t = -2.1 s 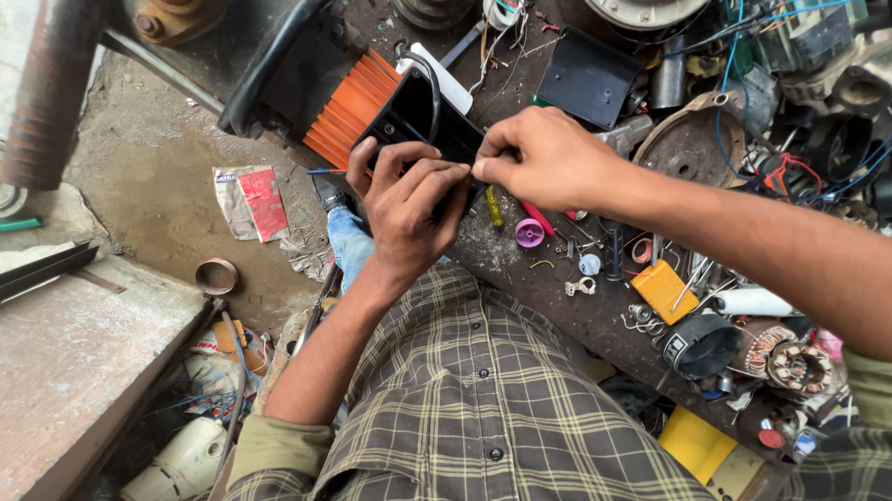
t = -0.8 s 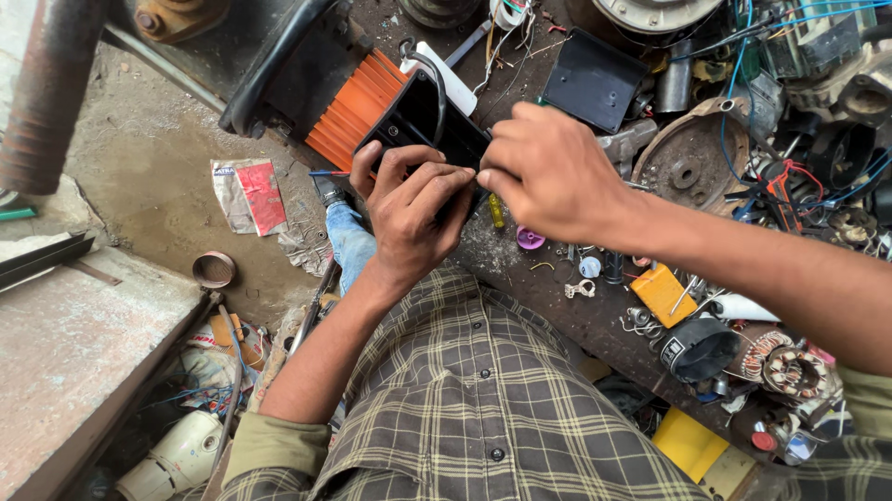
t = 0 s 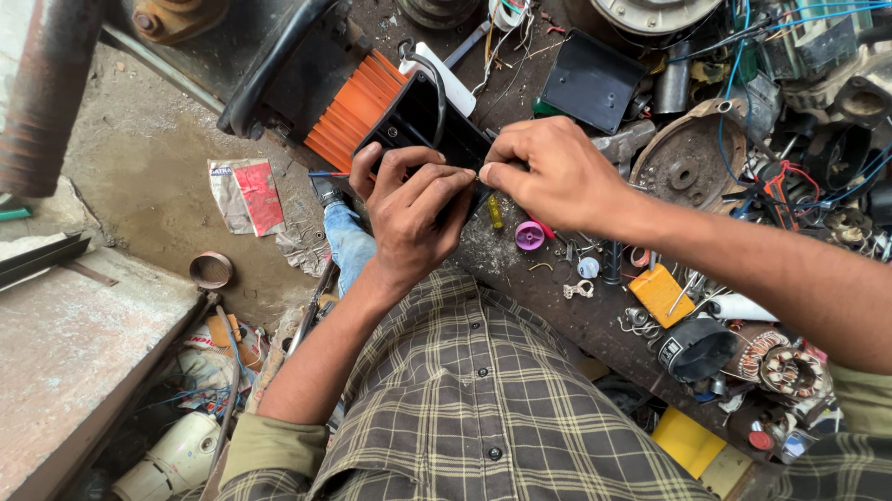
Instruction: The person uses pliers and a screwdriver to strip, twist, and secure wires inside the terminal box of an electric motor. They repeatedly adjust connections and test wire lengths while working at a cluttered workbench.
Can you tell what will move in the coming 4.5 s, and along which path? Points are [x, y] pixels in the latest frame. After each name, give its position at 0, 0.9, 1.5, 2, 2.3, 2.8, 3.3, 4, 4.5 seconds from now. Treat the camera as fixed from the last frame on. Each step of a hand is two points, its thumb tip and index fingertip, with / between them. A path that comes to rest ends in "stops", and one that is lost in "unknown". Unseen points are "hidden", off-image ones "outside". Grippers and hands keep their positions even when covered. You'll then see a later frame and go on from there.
red-handled pliers: [544, 225] [529, 189] [522, 173] [550, 176] [643, 152] [602, 174] [602, 170] [597, 173] [588, 201]
right hand: [486, 177]/[492, 171] [485, 178]/[509, 172] [518, 181]/[537, 166] [556, 194]/[568, 186] [619, 184]/[628, 165] [633, 187]/[625, 177] [625, 177]/[630, 169] [621, 204]/[648, 176] [617, 225]/[646, 227]

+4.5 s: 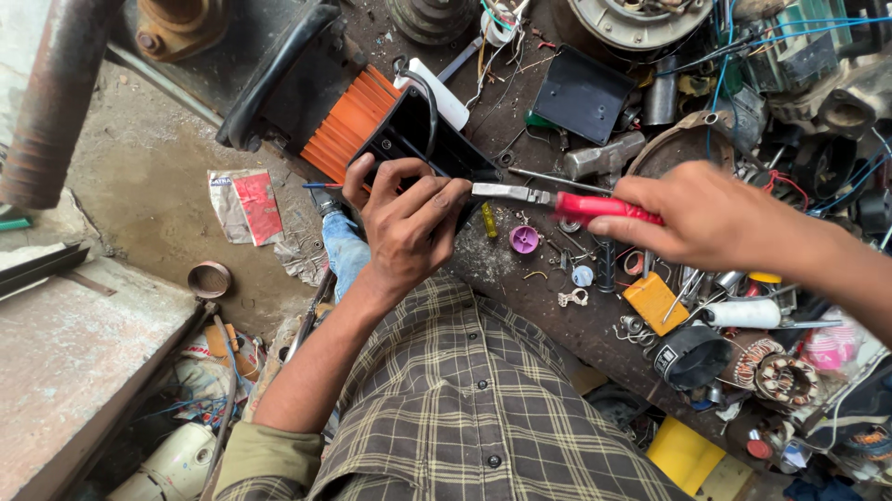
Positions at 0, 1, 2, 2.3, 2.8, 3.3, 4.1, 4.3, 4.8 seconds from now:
red-handled pliers: [583, 207] [512, 209] stops
thin wire with stripped end: [471, 188] [476, 195] [469, 214] [480, 213] [473, 218] [470, 209] [464, 203] stops
left hand: [463, 189]/[468, 184] [461, 208]/[470, 187] [450, 232]/[458, 210] [462, 232]/[466, 212] [459, 226]/[463, 210] [463, 222]/[463, 207] [457, 217]/[459, 202] stops
right hand: [612, 230]/[639, 232] [544, 311]/[549, 301] [542, 389]/[551, 368] [538, 354]/[544, 336] [488, 232]/[489, 210] [476, 209]/[485, 199] [468, 219]/[472, 197] [469, 216]/[473, 202] [476, 209]/[473, 197]

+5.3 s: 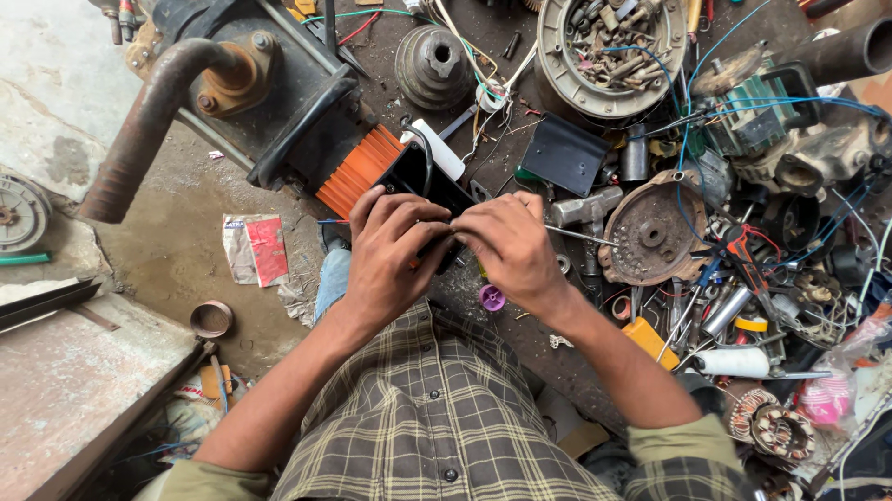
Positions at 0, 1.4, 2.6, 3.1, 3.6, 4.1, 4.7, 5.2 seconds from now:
thin wire with stripped end: [452, 228] [455, 206] stops
left hand: [449, 242]/[445, 228] [456, 211]/[448, 198] [431, 230]/[455, 196] [436, 225]/[457, 187] [433, 225]/[455, 194] [434, 221]/[458, 201] [433, 221]/[448, 186] [439, 217]/[458, 176]
right hand: [460, 237]/[460, 222] [456, 224]/[468, 199] [457, 223]/[466, 211] [458, 223]/[465, 212] [458, 222]/[464, 211] [459, 221]/[466, 210] [500, 219]/[509, 207] [500, 260]/[514, 252]

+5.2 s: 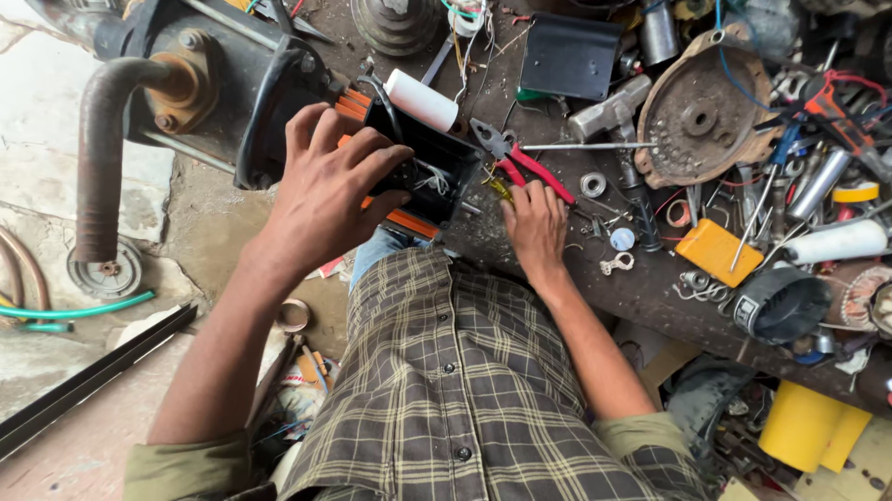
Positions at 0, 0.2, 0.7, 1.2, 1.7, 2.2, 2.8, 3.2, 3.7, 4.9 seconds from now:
yellow-handled screwdriver: [498, 186] [529, 183] [421, 218] [412, 216] [404, 212] [406, 194] [409, 195] [522, 183] [466, 140] [460, 147]
thin wire with stripped end: [433, 177] [433, 177] [433, 177] [433, 177] [433, 177] [433, 177] [433, 177] [433, 177] [433, 177] [413, 166]
left hand: [403, 199]/[404, 151] [402, 197]/[401, 147] [398, 193]/[388, 144] [396, 190]/[384, 141] [394, 189]/[383, 143] [392, 188]/[381, 143] [393, 190]/[382, 143] [389, 193]/[388, 146] [384, 180]/[397, 141] [393, 181]/[401, 147]
right hand: [504, 207]/[514, 194] [522, 185]/[534, 175] [413, 224]/[427, 202] [404, 222]/[417, 202] [399, 219]/[407, 197] [399, 208]/[408, 189] [387, 204]/[418, 172] [511, 195]/[538, 149] [446, 167]/[442, 142] [423, 172]/[434, 162]

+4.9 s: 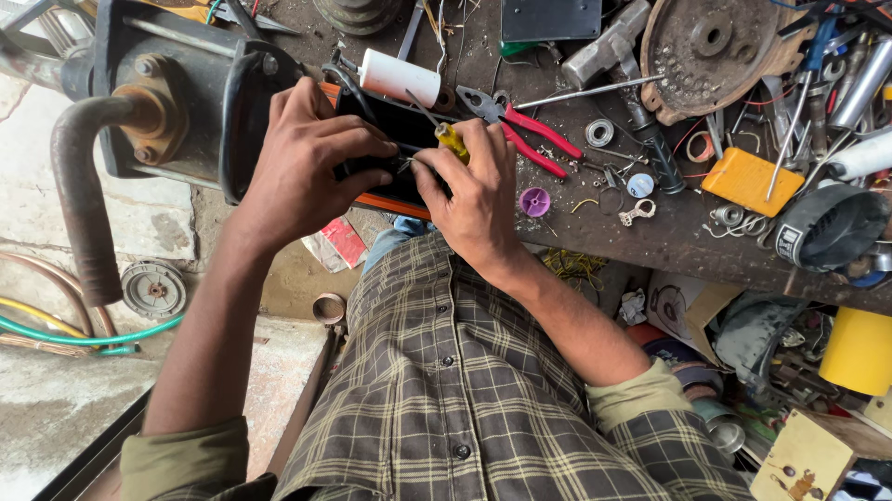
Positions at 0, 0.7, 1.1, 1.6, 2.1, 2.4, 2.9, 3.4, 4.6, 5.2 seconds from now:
yellow-handled screwdriver: [446, 134] [452, 144] [453, 142] [438, 147] [424, 149] [422, 149] [431, 146] [440, 150] [450, 207] [421, 197]
thin wire with stripped end: [407, 161] [407, 162] [407, 163] [410, 162] [407, 167] [406, 168] [408, 166] [410, 168] [427, 175] [427, 175]
left hand: [386, 184]/[385, 148] [386, 178]/[392, 144] [381, 180]/[387, 148] [386, 180]/[396, 152] [386, 181]/[398, 154] [386, 177]/[398, 154] [388, 178]/[396, 155] [391, 185]/[401, 154] [395, 186]/[411, 154] [397, 183]/[410, 153]
right hand: [414, 168]/[422, 156] [411, 171]/[420, 159] [412, 174]/[422, 165] [412, 175]/[422, 169] [411, 176]/[421, 169] [409, 177]/[419, 168] [412, 183]/[418, 167] [412, 179]/[418, 163] [440, 215]/[434, 192] [428, 217]/[435, 211]

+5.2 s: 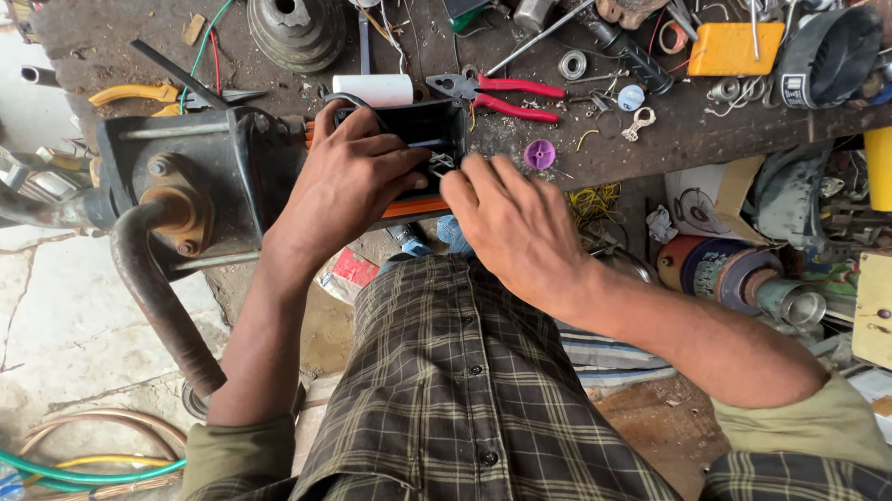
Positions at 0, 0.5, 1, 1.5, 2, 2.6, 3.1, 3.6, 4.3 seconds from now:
yellow-handled screwdriver: [452, 184] [451, 184] [453, 182] [462, 187] [473, 185] [463, 169] [454, 154] [440, 159] [475, 112]
left hand: [423, 182]/[425, 151] [420, 183]/[417, 152] [424, 186]/[420, 156] [438, 185]/[432, 154] [444, 189]/[443, 155] [437, 182]/[439, 154] [420, 176]/[420, 123] [414, 173]/[412, 129] [406, 156]/[400, 129]
right hand: [464, 199]/[468, 192] [438, 196]/[469, 197] [445, 196]/[476, 200] [460, 194]/[475, 187] [477, 199]/[473, 169] [465, 191]/[483, 187] [449, 168]/[454, 141] [444, 163]/[445, 154] [505, 137]/[507, 102]

